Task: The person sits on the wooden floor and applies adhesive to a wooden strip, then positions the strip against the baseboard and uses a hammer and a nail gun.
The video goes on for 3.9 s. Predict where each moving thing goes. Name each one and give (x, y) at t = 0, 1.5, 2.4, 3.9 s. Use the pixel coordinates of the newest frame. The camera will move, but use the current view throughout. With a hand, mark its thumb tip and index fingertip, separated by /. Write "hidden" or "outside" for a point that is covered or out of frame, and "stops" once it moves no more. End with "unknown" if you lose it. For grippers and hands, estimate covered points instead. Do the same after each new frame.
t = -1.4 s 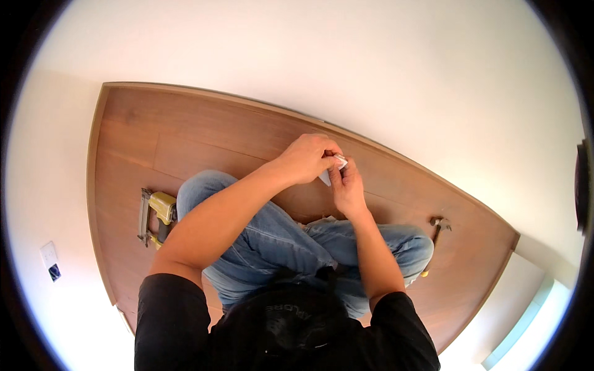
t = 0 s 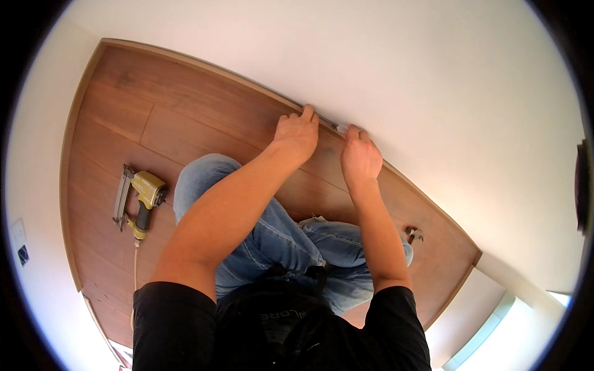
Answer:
folded white cardboard shim: (342, 129) (343, 131) (325, 119) (314, 166)
left hand: (307, 133)/(308, 119) (305, 132)/(307, 116) (295, 120)/(298, 112) (289, 100)/(284, 99)
right hand: (347, 136)/(351, 132) (352, 139)/(353, 134) (336, 128)/(336, 126) (326, 174)/(327, 171)

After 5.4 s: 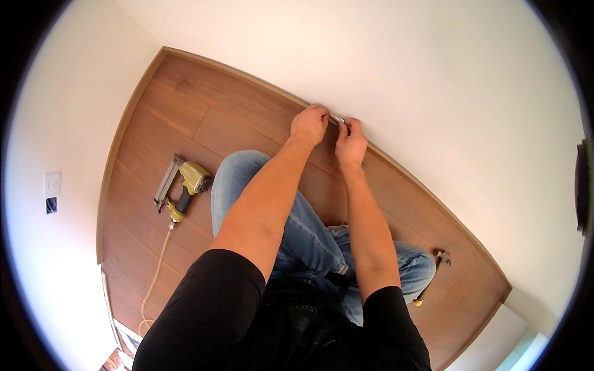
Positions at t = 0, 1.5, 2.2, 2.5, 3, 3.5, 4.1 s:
folded white cardboard shim: (338, 120) (359, 139) (359, 160) (363, 154) (361, 138) stops
left hand: (325, 115)/(326, 115) (347, 138)/(347, 123) (359, 157)/(358, 153) (361, 147)/(360, 145) (357, 133)/(353, 132) (352, 133)/(349, 130) (349, 133)/(349, 130)
right hand: (344, 125)/(347, 122) (367, 144)/(369, 139) (364, 166)/(366, 162) (365, 160)/(367, 155) (366, 147)/(367, 140) (364, 144)/(365, 139) (365, 142)/(368, 141)

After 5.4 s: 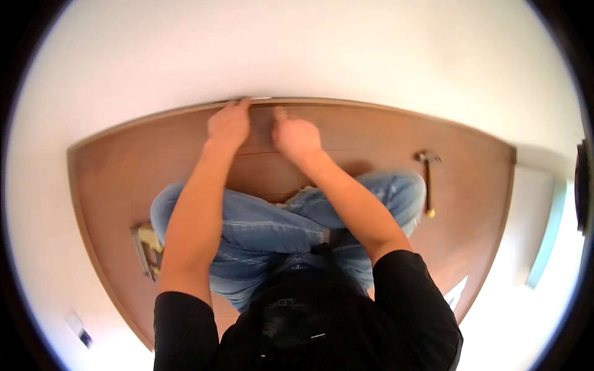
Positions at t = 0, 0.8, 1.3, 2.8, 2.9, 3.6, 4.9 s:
left hand: (240, 116)/(246, 99) (226, 101)/(236, 82) (224, 100)/(230, 85) (403, 170)/(408, 162) (418, 157)/(424, 148) (404, 103)/(404, 102) (338, 9)/(333, 9)
right hand: (284, 128)/(285, 115) (260, 130)/(259, 126) (267, 139)/(264, 137) (367, 281)/(376, 282) (361, 280)/(371, 282) (380, 318)/(378, 320) (384, 335)/(385, 336)

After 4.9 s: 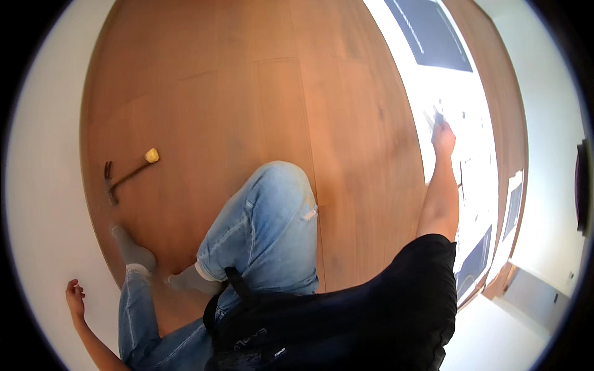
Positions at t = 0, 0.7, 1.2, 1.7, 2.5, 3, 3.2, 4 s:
silver strip of brad nails: (439, 119) (170, 98) (107, 327) (135, 335) (138, 331) (139, 331) (139, 331) (148, 280)
left hand: (77, 281)/(78, 278) (154, 365)/(152, 360) outside/(122, 363) (156, 312)/(161, 308) (151, 311)/(159, 307) (149, 312)/(159, 308) (148, 311)/(159, 306) (148, 310)/(157, 303)
right hand: (441, 125)/(444, 120) (184, 76)/(185, 73) (94, 307)/(90, 298) (128, 322)/(125, 318) (132, 318)/(130, 317) (135, 319)/(133, 317) (133, 318)/(131, 317) (122, 267)/(128, 264)

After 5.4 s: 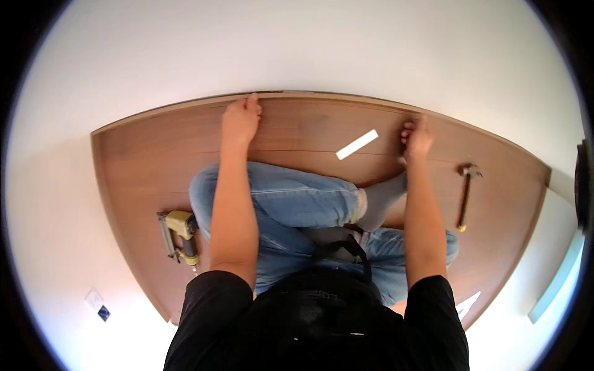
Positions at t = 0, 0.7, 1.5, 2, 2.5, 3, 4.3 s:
left hand: (253, 95)/(254, 110) (188, 97)/(184, 99) (153, 113)/(160, 114) (151, 111)/(154, 113) (147, 113)/(155, 115) stops

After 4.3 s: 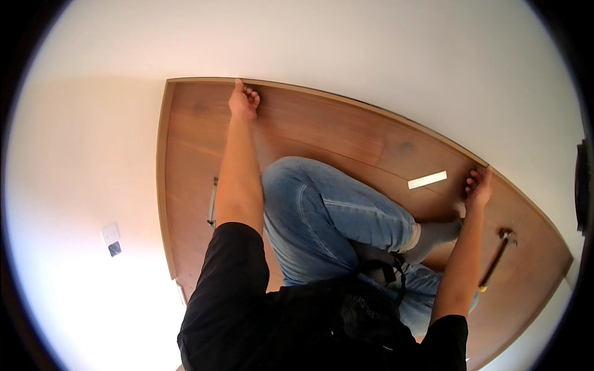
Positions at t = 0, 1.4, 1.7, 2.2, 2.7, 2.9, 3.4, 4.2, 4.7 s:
left hand: (236, 79)/(244, 88) (242, 78)/(248, 86) (241, 79)/(246, 85) (239, 74)/(246, 80) (315, 116)/(314, 114) (424, 187)/(423, 180) (450, 211)/(448, 202) (442, 309)/(443, 304) (391, 363)/(393, 362)
right hand: (489, 167)/(477, 169) (489, 168)/(477, 170) (489, 167)/(477, 169) (484, 165)/(472, 166) (474, 186)/(468, 185) (461, 302)/(460, 299) (384, 324)/(379, 320) (368, 353)/(366, 350) (372, 352)/(372, 359)

